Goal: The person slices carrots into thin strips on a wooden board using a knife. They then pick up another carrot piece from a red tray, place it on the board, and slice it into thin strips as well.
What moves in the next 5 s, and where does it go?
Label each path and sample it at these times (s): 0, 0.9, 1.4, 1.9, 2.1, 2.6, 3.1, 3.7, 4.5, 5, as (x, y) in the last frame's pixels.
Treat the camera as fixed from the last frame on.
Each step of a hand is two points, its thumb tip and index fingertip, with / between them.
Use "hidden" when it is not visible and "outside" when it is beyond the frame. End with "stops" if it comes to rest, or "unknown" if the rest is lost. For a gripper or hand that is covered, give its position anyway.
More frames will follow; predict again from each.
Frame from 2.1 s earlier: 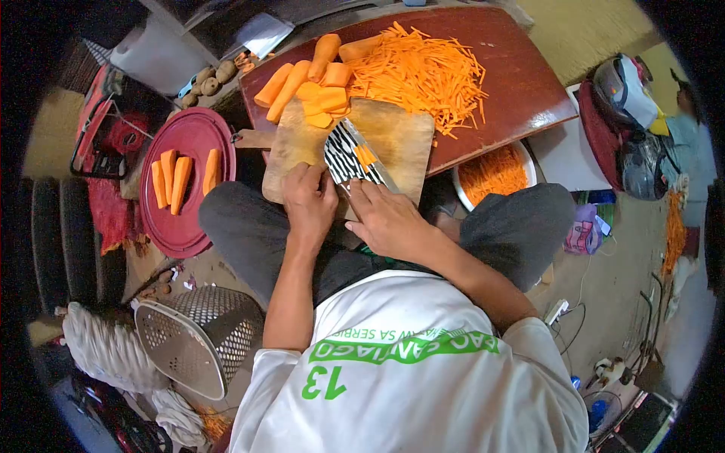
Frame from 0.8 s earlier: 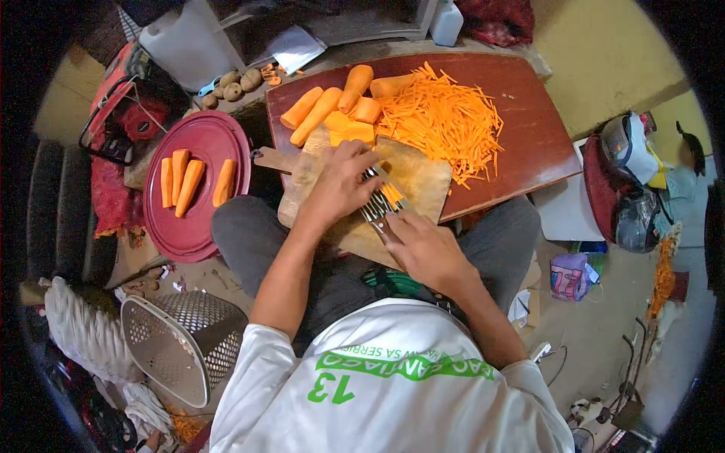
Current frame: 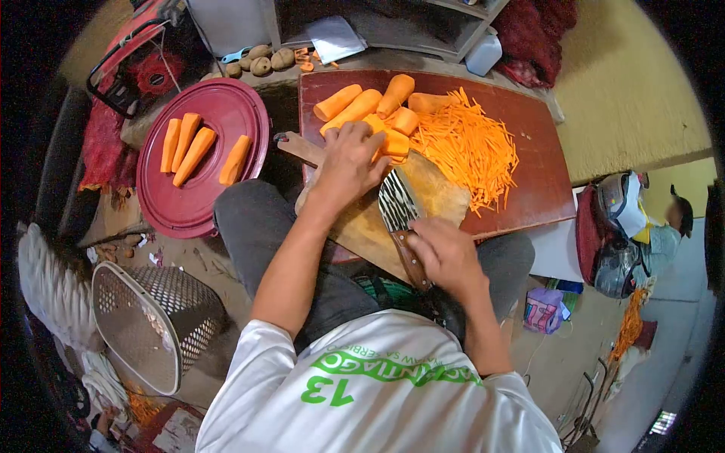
knife with striped blade and wooden handle: (403, 221) (432, 224) (438, 234) (416, 236) (422, 237) (425, 251) (422, 244) (397, 221) (416, 247) (431, 262)
stack of carrot slices: (368, 147) (385, 197) (393, 218) stops
left hand: (384, 160)/(384, 137) (386, 215)/(386, 184) (392, 236)/(394, 211) (397, 237)/(397, 219) (400, 235)/(400, 217) (388, 243)/(401, 218) (385, 241)/(398, 217) (384, 225)/(389, 208) (392, 235)/(392, 219) (397, 236)/(393, 224)
right hand: (415, 244)/(413, 222) (448, 265)/(450, 232) (453, 270)/(450, 242) (431, 272)/(431, 241) (434, 268)/(437, 236) (440, 287)/(442, 254) (438, 274)/(436, 243) (411, 249)/(411, 216) (430, 277)/(429, 246) (450, 304)/(453, 273)

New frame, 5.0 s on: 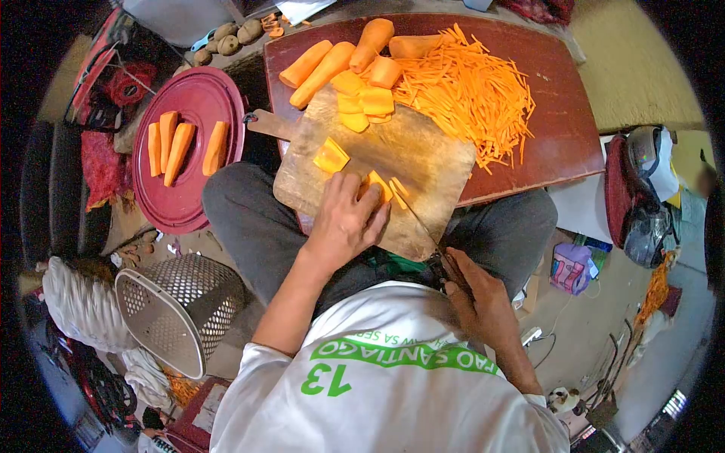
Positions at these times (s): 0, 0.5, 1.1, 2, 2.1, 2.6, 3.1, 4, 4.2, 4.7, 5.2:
knife with striped blade and wooden handle: (428, 236) (436, 229) (427, 229) (402, 209) (410, 218) (406, 215) (406, 216) (407, 217) (395, 208) (384, 200) (384, 200)
left hand: (384, 209)/(377, 196) (383, 207)/(377, 189) (387, 208)/(383, 193) (379, 220)/(386, 196) (379, 221)/(386, 194) (377, 222)/(387, 195) (377, 213)/(387, 193) (371, 222)/(382, 204) stops
right hand: (449, 287)/(453, 250) (456, 273)/(458, 240) (446, 281)/(450, 241) (415, 244)/(416, 211) (425, 262)/(427, 229) (422, 259)/(420, 223) (418, 257)/(418, 222) (424, 264)/(424, 229) (412, 253)/(411, 217) (404, 247)/(401, 217) (401, 239)/(400, 208)

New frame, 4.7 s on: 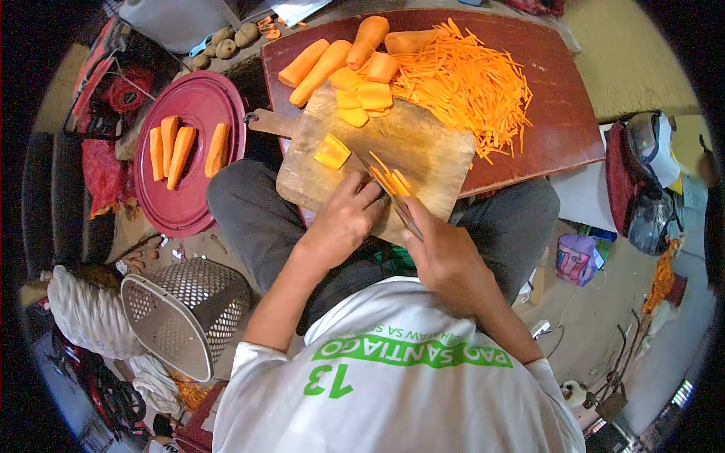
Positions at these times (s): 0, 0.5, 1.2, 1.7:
knife with striped blade and wooden handle: (386, 191) (386, 191) (411, 219) (399, 212)
right hand: (408, 237)/(404, 208) (404, 230)/(402, 199) (429, 261)/(426, 226) (419, 255)/(418, 220)

